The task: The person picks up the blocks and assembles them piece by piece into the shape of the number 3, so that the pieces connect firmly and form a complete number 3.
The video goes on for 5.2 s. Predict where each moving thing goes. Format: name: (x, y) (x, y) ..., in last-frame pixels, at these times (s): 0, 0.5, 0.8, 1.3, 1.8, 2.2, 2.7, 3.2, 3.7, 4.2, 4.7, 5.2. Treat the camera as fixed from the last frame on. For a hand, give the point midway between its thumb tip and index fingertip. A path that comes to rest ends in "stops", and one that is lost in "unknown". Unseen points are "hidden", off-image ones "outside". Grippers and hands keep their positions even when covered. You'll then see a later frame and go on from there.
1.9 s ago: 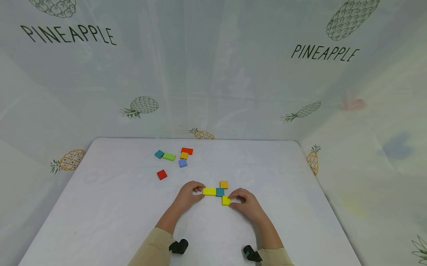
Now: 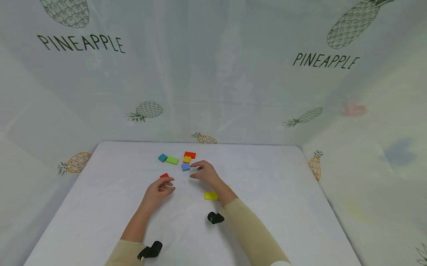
light blue square block: (185, 167) (185, 167) (185, 167) (185, 168) (187, 171) (195, 174) (209, 182) (221, 191) (228, 204) (230, 213) (228, 216) (226, 216)
left hand: (173, 186) (169, 187) (170, 188) (171, 188) (175, 190) (184, 191) (196, 194) (206, 195) (208, 198) stops
right hand: (190, 173) (185, 170) (186, 169) (186, 170) (188, 173) (196, 176) (210, 184) (222, 195) (230, 209) (233, 218) (230, 221) (228, 220)

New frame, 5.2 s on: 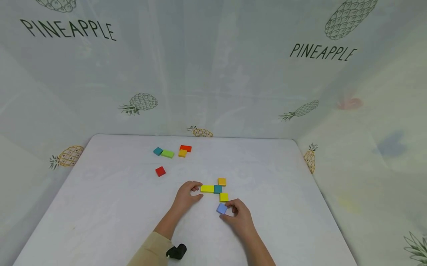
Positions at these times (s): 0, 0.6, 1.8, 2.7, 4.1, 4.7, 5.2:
light green rectangular block: (168, 154) (168, 154) (168, 154) (168, 154) (168, 156) (177, 165) (188, 175)
left hand: (203, 193) (203, 193) (202, 193) (175, 166) (168, 159) (178, 166) (189, 178)

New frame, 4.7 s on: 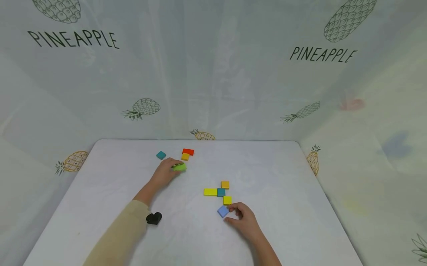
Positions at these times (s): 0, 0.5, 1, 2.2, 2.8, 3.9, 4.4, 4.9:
light green rectangular block: (179, 168) (190, 178) (199, 194) (209, 212) stops
left hand: (181, 169) (192, 181) (201, 198) (213, 217) (214, 218) (215, 218) (215, 217) (195, 202)

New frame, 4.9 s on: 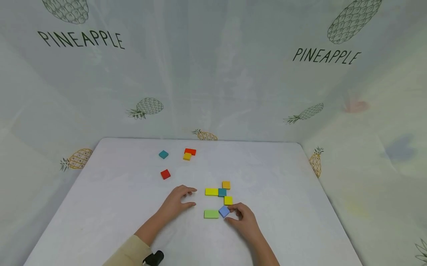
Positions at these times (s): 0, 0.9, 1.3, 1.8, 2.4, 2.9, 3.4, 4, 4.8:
red square block: (165, 174) (165, 174) (167, 175) (168, 175) (175, 179) (185, 189) (193, 198) (199, 210) (200, 214)
left hand: (196, 201) (166, 178) (167, 178) (167, 178) (176, 182) (187, 192) (193, 203) (200, 214) (200, 219)

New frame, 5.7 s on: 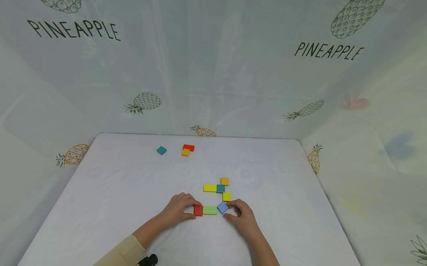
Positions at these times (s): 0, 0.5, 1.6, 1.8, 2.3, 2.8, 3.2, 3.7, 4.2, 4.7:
teal square block: (161, 150) (161, 150) (161, 150) (161, 150) (161, 150) (161, 150) (161, 150) (161, 150) (161, 151) (170, 159)
left hand: (199, 215) (200, 215) (180, 182) (175, 174) (156, 163) (150, 165) stops
right hand: (225, 212) (226, 212) (203, 173) (194, 167) (175, 160) (166, 157) (161, 154) (159, 152) (160, 153) (169, 161)

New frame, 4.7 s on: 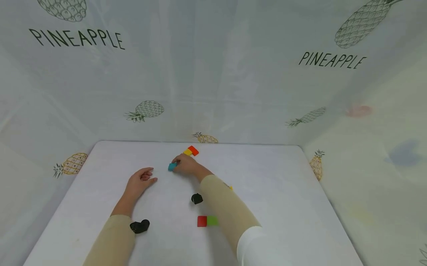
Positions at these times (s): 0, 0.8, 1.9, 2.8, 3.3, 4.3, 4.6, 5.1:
teal square block: (172, 167) (199, 176) (223, 178) stops
left hand: (153, 175) (180, 175) (208, 195) stops
right hand: (171, 168) (199, 177) (223, 180) stops

